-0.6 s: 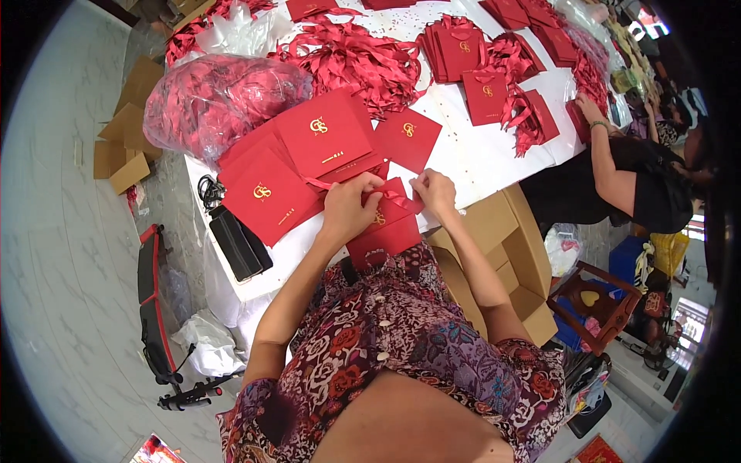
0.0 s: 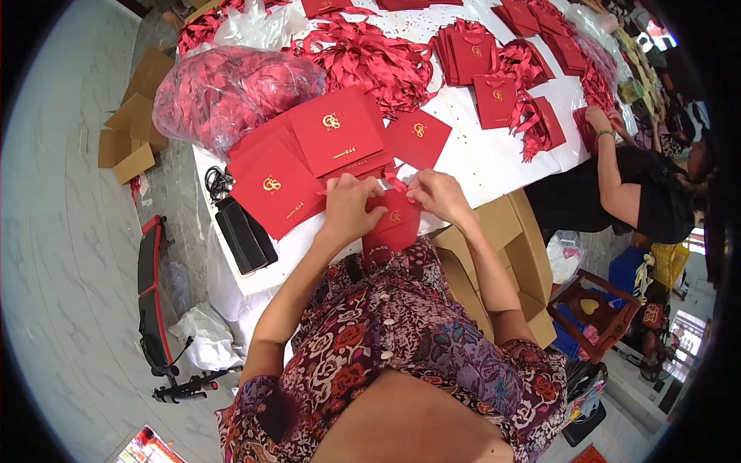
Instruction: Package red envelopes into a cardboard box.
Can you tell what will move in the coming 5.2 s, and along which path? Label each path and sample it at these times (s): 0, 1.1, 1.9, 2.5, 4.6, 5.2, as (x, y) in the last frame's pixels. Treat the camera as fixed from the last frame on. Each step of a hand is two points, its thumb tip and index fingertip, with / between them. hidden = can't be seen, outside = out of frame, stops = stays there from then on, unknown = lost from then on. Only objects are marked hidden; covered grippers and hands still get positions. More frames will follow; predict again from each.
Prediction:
red paper gift bag with ribbon handles: (391, 222) (396, 212) (412, 216) (403, 215) (400, 216) (413, 199)
left hand: (378, 208)/(378, 193) (383, 189)/(386, 185) (387, 187)/(392, 186) (386, 189)/(387, 185) (392, 183)/(387, 188) (407, 185)/(392, 154)
right hand: (409, 196)/(414, 191) (398, 195)/(401, 193) (407, 198)/(411, 197) (397, 194)/(402, 192) (401, 182)/(403, 180) (439, 153)/(439, 160)

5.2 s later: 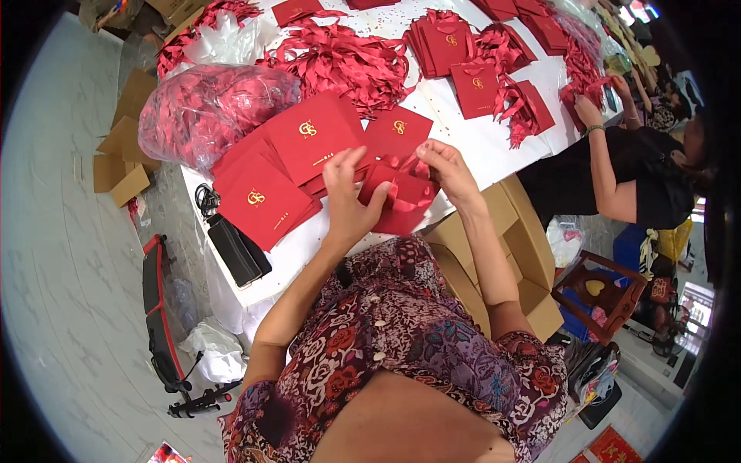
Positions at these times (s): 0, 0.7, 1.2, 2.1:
red paper gift bag with ribbon handles: (396, 198) (403, 198) (453, 122) (441, 122)
flat red paper bag with gold logo: (397, 134) (397, 134) (397, 134) (417, 182)
left hand: (388, 184)/(370, 154) (396, 204)/(385, 173) (420, 175)/(408, 146) (408, 216)/(414, 188)
right hand: (419, 148)/(420, 156) (438, 132)/(430, 135) (476, 137)/(476, 129) (465, 128)/(470, 121)

